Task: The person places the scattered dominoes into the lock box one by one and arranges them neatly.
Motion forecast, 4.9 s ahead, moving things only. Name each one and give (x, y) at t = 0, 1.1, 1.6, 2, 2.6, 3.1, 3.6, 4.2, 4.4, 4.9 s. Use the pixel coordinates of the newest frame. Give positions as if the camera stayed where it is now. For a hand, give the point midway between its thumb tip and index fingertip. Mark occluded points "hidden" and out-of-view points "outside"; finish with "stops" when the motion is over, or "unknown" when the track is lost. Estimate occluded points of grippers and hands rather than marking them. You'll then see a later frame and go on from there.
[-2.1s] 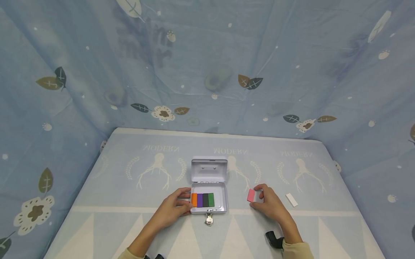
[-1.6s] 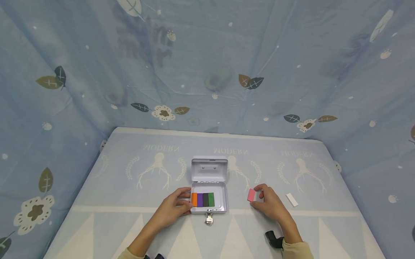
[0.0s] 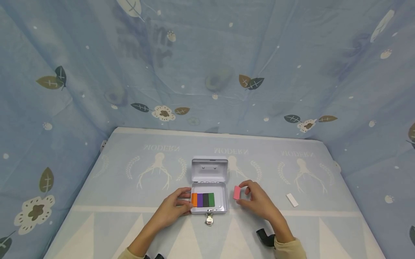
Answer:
pink domino: (237, 193) (219, 196) (217, 199) stops
right hand: (237, 195) (219, 198) (218, 200) (217, 201) (216, 201) (218, 199) (232, 196) (252, 196) (258, 196) (275, 196)

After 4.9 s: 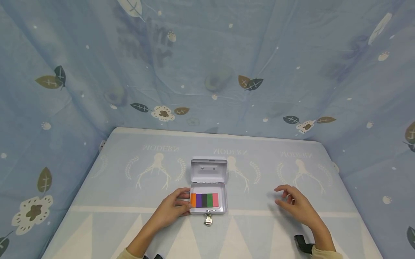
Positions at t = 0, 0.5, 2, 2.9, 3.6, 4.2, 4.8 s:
white domino: (291, 201) (291, 201) (291, 201) (280, 200) (264, 201) (252, 200) (239, 199)
right hand: (274, 197) (291, 199) (290, 201) (278, 201) (263, 202) (250, 202) (238, 200)

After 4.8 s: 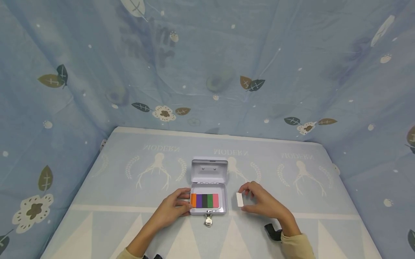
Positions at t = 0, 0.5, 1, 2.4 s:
white domino: (239, 200) (227, 200) (220, 200) (222, 199)
right hand: (239, 201) (226, 202) (221, 203) (219, 200)

